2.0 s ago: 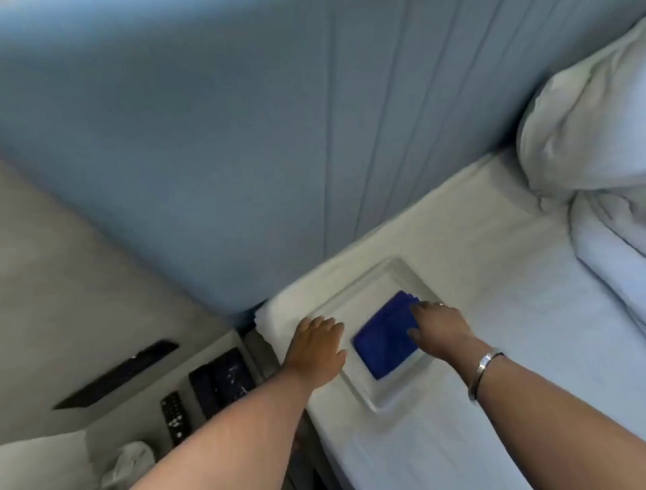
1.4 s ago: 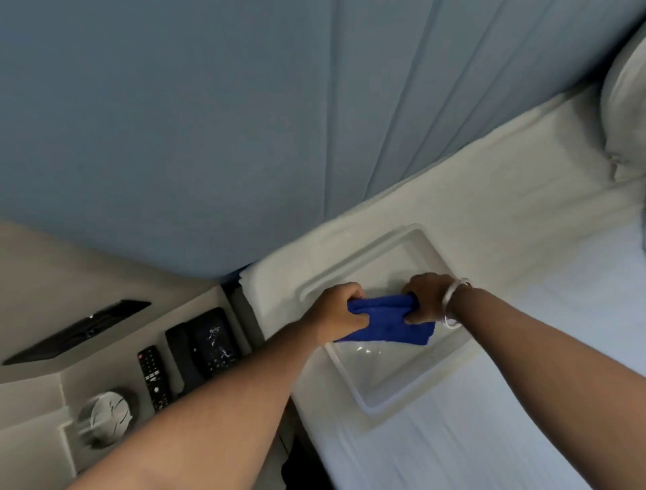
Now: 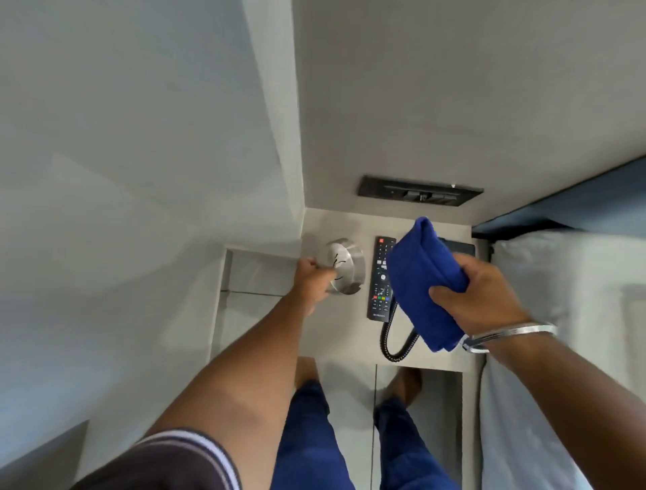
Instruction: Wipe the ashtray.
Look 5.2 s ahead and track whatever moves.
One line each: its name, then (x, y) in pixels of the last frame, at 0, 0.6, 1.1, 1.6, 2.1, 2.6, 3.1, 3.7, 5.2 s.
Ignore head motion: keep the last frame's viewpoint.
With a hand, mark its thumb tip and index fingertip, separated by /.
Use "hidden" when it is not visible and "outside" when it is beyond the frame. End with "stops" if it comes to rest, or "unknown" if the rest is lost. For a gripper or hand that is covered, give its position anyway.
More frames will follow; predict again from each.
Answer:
round steel ashtray: (343, 267) (452, 100) hidden hidden hidden hidden hidden hidden hidden

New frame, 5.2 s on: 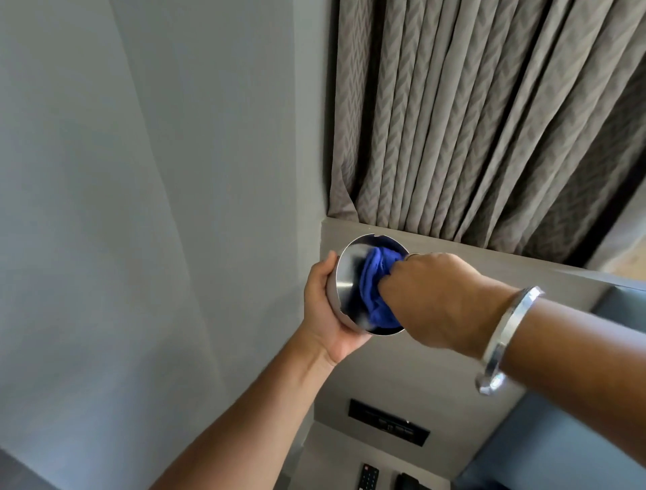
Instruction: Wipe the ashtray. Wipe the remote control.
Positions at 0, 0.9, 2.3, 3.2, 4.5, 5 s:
blue cloth rag: (378, 285) (406, 310) outside outside (343, 305) (307, 257)
round steel ashtray: (363, 284) (329, 334) outside outside (314, 465) (314, 465)
black remote control: (368, 478) (368, 478) (368, 478) (368, 478) (349, 379) (311, 295)
left hand: (347, 255)/(387, 256) (300, 309)/(350, 313) (309, 468)/(313, 470) (318, 473)/(301, 472) (343, 295)/(364, 305) unknown
right hand: (395, 300)/(388, 297) (417, 307)/(405, 311) outside outside (349, 332)/(342, 304) (302, 264)/(306, 209)

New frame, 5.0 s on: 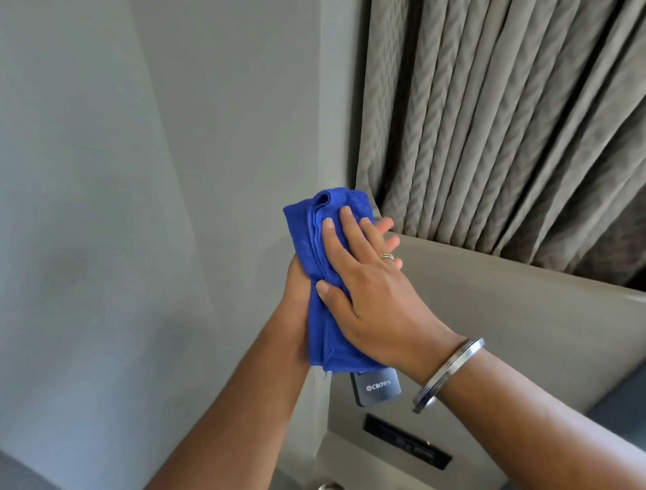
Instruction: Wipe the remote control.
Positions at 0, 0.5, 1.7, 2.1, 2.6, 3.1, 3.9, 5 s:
blue cloth rag: (328, 273) (314, 288) (325, 284) (378, 286) (390, 304) (374, 347) (369, 366) (380, 394)
black remote control: (330, 312) (294, 224) (311, 315) (312, 305) (303, 298) (319, 308) (332, 316) (323, 333)
right hand: (322, 281)/(328, 218) (339, 370)/(312, 294) (373, 303)/(347, 283) (384, 279)/(348, 244) (401, 300)/(373, 268) (386, 355)/(350, 337) (380, 371)/(347, 357) (391, 397)/(353, 379)

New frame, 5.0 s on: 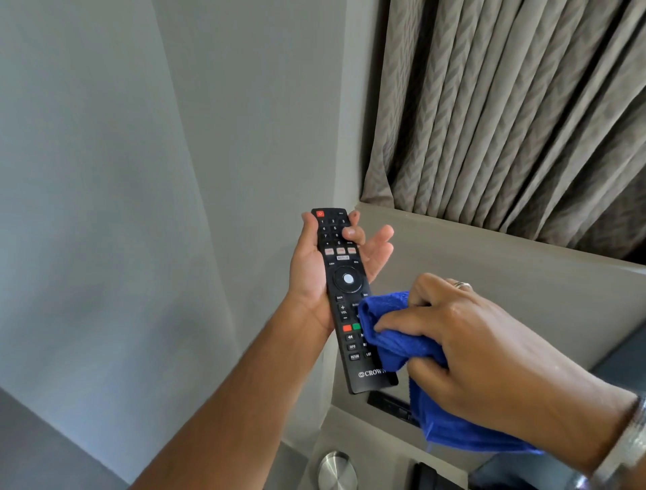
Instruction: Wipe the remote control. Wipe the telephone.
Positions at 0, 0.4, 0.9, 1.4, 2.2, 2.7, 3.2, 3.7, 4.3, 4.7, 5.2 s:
blue cloth rag: (409, 349) (387, 348) (423, 348) (442, 355) (387, 378) (429, 255) (388, 379) outside outside outside outside
black remote control: (350, 298) (355, 291) (352, 288) (357, 281) (363, 273) (381, 308) (374, 323) (391, 446) outside (391, 463) (391, 463)
left hand: (315, 206)/(364, 216) (319, 198)/(370, 211) (318, 190)/(371, 205) (323, 187)/(377, 200) (324, 185)/(377, 199) (358, 210)/(415, 223) (350, 254)/(386, 267) (392, 396)/(404, 419) (382, 447)/(379, 460) (407, 451)/(401, 447) (448, 462)/(439, 471)
right hand: (421, 349)/(381, 337) (391, 354)/(350, 335) (427, 354)/(384, 330) (452, 359)/(410, 334) (406, 405)/(368, 372) (442, 240)/(413, 199) (417, 474)/(384, 390) outside outside outside outside

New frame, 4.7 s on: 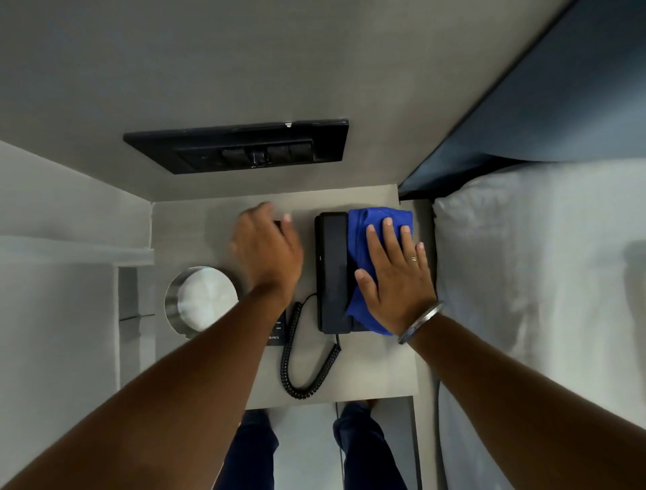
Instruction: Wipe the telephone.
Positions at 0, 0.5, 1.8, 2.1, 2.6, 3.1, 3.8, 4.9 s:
blue cloth rag: (376, 261) (371, 292) (357, 307) (391, 309) (361, 315) (362, 332) (354, 332) (378, 365)
left hand: (291, 212)/(283, 209) (363, 191)/(353, 208) (371, 198)/(356, 213) (370, 200)/(357, 211) (372, 200)/(358, 209) (377, 207)/(361, 184) stops
right hand: (359, 271)/(373, 228) (357, 322)/(359, 276) (371, 332)/(369, 296) (401, 337)/(401, 297) (372, 348)/(373, 304) (374, 332)/(373, 293) (368, 346)/(363, 306) (388, 347)/(389, 310)

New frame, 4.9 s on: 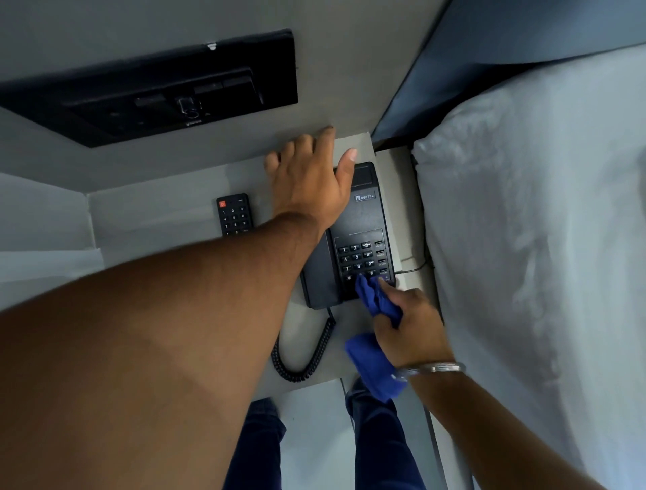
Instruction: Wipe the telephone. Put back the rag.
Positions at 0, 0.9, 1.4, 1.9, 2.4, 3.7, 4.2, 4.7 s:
blue cloth rag: (376, 333) (353, 264) (326, 327) (300, 236) (371, 181) hidden hidden outside
left hand: (345, 153)/(324, 133) (308, 167)/(305, 155) (310, 180)/(293, 144) (324, 275)/(302, 254) (325, 264)/(280, 206) outside unknown
right hand: (384, 312)/(380, 272) (355, 275)/(348, 219) (354, 357)/(336, 309) (316, 212)/(307, 204) (383, 148)/(374, 124) outside unknown

